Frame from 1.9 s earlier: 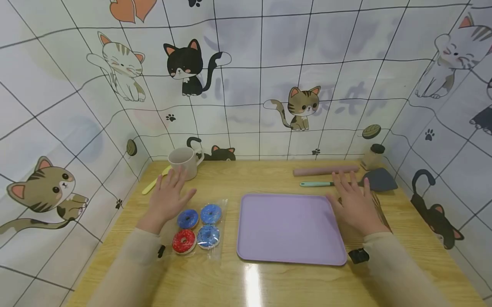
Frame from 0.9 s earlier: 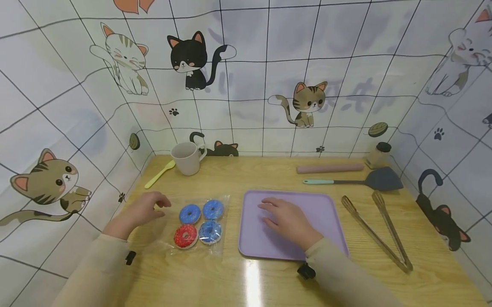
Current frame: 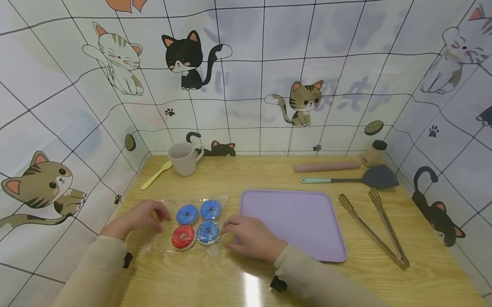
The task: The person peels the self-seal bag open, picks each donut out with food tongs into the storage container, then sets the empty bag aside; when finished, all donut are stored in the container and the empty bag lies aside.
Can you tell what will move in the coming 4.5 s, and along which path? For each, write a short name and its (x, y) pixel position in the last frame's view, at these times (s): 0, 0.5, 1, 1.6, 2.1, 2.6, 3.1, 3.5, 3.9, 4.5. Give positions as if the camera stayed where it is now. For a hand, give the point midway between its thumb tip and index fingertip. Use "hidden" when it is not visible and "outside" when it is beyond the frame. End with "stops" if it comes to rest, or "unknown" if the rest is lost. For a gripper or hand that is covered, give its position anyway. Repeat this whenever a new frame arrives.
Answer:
right hand: (225, 240) (215, 255) (216, 255) (222, 245) (227, 241) (232, 235) (225, 228) (225, 233) stops

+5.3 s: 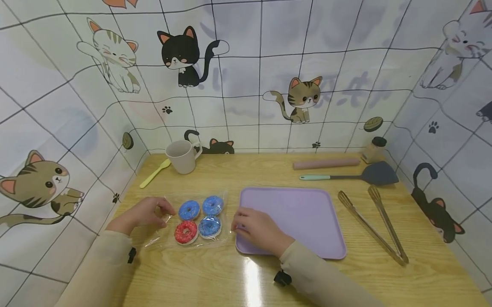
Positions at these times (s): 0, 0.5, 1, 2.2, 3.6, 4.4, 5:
right hand: (236, 231) (230, 227) (225, 221) (238, 224) (227, 211) (239, 212) (245, 214)

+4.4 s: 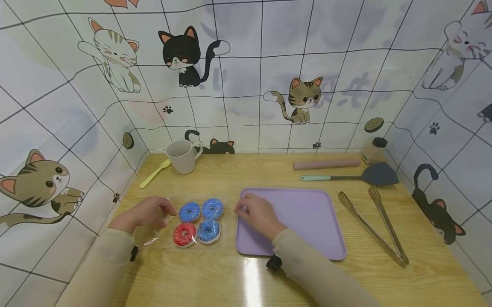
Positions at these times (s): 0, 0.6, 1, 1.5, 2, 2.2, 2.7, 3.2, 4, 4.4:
left hand: (173, 222) (175, 221) (178, 220) (190, 214) (196, 216) (197, 216) (197, 216) (198, 215) (202, 215) (202, 217)
right hand: (239, 213) (245, 214) (249, 210) (243, 219) (244, 222) stops

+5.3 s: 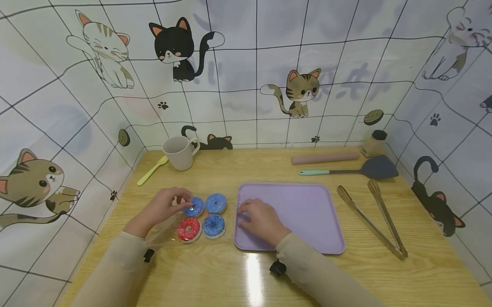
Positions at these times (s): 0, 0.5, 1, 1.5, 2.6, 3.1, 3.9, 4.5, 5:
metal food tongs: (377, 219) (377, 219) (377, 219) (377, 219) (377, 219) (377, 219) (378, 220) (376, 218) (373, 210)
right hand: (241, 219) (241, 220) (243, 222) (244, 222) (327, 215) (373, 212) (381, 216) (383, 217) (377, 208)

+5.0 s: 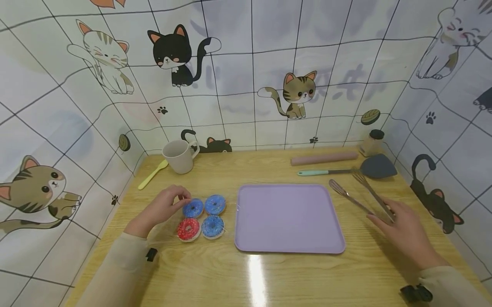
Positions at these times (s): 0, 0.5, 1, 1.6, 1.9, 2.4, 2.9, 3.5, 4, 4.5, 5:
metal food tongs: (371, 209) (341, 200) (308, 207) (277, 212) (269, 213) (263, 210) (261, 210) (261, 210) (272, 210) (298, 208) (324, 207)
blue frosted donut: (215, 205) (215, 205) (215, 205) (215, 205) (215, 205) (215, 205) (215, 205) (216, 204) (225, 203) (249, 197) (275, 193)
right hand: (376, 207) (344, 204) (310, 208) (278, 214) (270, 215) (260, 210) (257, 210) (258, 211) (270, 212) (295, 209) (325, 208)

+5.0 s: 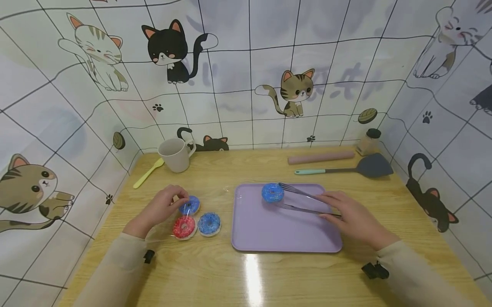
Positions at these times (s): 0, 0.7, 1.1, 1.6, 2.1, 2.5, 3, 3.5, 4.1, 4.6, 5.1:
metal food tongs: (321, 206) (344, 207) (350, 207) (352, 209) (333, 209) (307, 205) (273, 207) (260, 208) (255, 209) (252, 212) (248, 215)
blue frosted donut: (272, 193) (295, 194) (300, 194) stops
right hand: (322, 207) (346, 207) (352, 208) (354, 210) (335, 210) (311, 209) (275, 208) (263, 208) (259, 210) (255, 212) (251, 215)

